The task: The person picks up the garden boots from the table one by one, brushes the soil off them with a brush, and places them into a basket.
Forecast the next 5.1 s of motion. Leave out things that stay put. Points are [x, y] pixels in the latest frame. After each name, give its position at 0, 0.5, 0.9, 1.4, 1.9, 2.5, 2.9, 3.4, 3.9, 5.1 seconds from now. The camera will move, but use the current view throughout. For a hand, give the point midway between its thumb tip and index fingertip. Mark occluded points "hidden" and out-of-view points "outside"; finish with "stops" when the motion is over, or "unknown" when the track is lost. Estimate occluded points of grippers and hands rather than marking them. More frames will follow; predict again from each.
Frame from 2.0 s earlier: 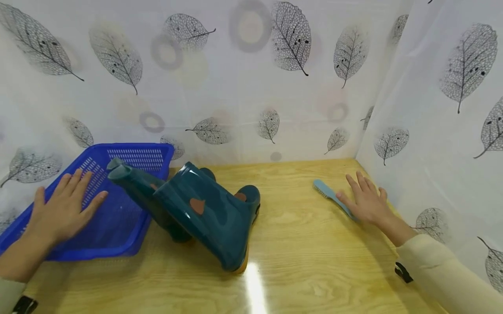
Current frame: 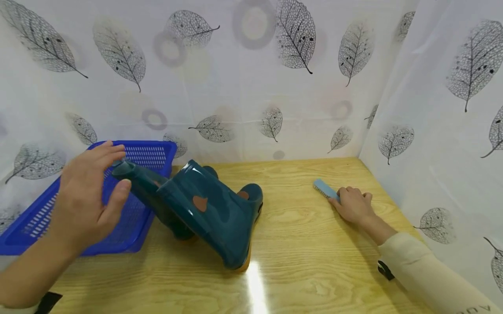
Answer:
light blue brush: [332, 194] [329, 193] [327, 191] [318, 192] [305, 197] [295, 200] [289, 204] [279, 211] [279, 210] [284, 204]
left hand: [121, 167] [186, 180] [208, 180] [224, 183] [240, 196] [245, 207] stops
right hand: [334, 197] [333, 196] [330, 195] [322, 196] [309, 200] [297, 204] [293, 209] [284, 215] [282, 213] [287, 202]

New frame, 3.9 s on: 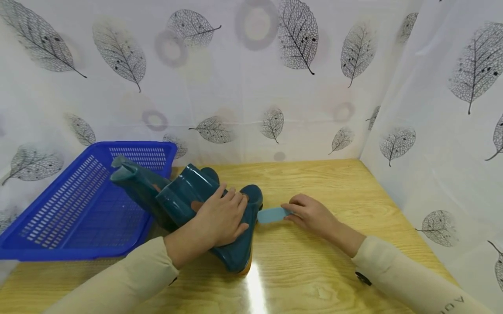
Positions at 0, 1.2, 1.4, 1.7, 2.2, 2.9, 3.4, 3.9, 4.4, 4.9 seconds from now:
light blue brush: [281, 213] [286, 206] [286, 209] [282, 209] [284, 206] [282, 208] [285, 209] [287, 208] [291, 202] [286, 210]
right hand: [283, 215] [289, 204] [287, 208] [283, 208] [286, 205] [285, 210] [288, 209] [291, 210] [293, 204] [289, 211]

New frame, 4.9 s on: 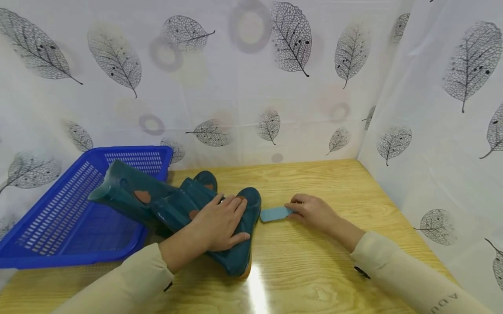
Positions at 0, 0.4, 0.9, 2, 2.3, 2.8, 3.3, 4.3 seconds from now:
light blue brush: [284, 212] [296, 204] [285, 214] [294, 200] [288, 197] [283, 201] [284, 209] [338, 205]
right hand: [287, 212] [298, 206] [288, 213] [296, 204] [292, 201] [285, 204] [288, 210] [342, 209]

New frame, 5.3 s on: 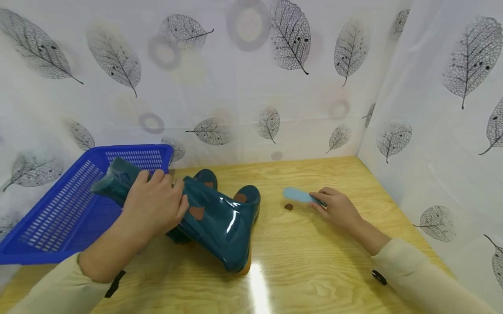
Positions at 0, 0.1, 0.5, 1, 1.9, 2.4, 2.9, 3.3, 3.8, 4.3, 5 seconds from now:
light blue brush: [306, 198] [303, 198] [300, 201] [300, 202] [299, 202] [300, 202] [299, 197] [299, 194] [291, 205] [273, 213] [259, 219]
dark teal rubber boot: [213, 225] [214, 225] [214, 225] [215, 225] [220, 214] [224, 215] [224, 215] [229, 217] [235, 219] stops
flat brown soil patch: [196, 213] [197, 213] [198, 213] [200, 211] [215, 201] [229, 205] [226, 204] [236, 205] [239, 208] [233, 210] [238, 208]
left hand: [182, 191] [181, 193] [178, 200] [188, 188] [195, 177] [205, 187] [211, 179] [214, 186] [216, 192] [210, 193] [212, 192]
right hand: [310, 202] [307, 202] [304, 204] [304, 205] [302, 205] [303, 205] [301, 201] [303, 197] [294, 207] [279, 216] [264, 222]

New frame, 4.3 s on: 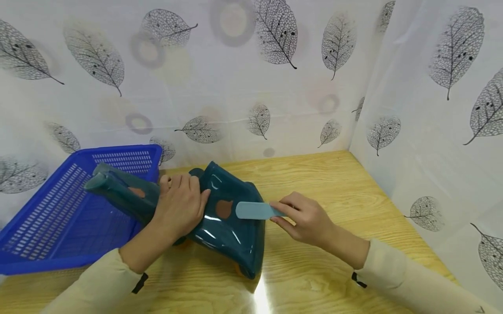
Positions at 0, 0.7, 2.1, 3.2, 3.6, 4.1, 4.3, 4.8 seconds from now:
light blue brush: [264, 211] [250, 218] [248, 213] [253, 214] [261, 220] [248, 213] [254, 212] [256, 218]
right hand: [270, 214] [255, 220] [254, 217] [260, 218] [267, 221] [254, 217] [260, 216] [261, 221]

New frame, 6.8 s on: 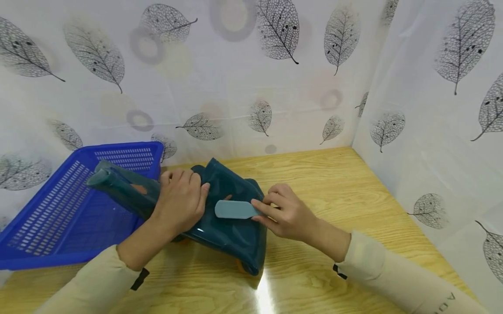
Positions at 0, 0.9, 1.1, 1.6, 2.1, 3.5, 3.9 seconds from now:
light blue brush: [244, 210] [246, 207] [258, 209] [258, 216] [269, 222] [296, 233] [299, 224]
flat brown soil patch: [228, 199] [231, 195] [230, 200] [238, 207] [246, 213] [267, 228] [264, 224]
right hand: [251, 212] [254, 208] [264, 210] [266, 217] [277, 223] [300, 235] [302, 228]

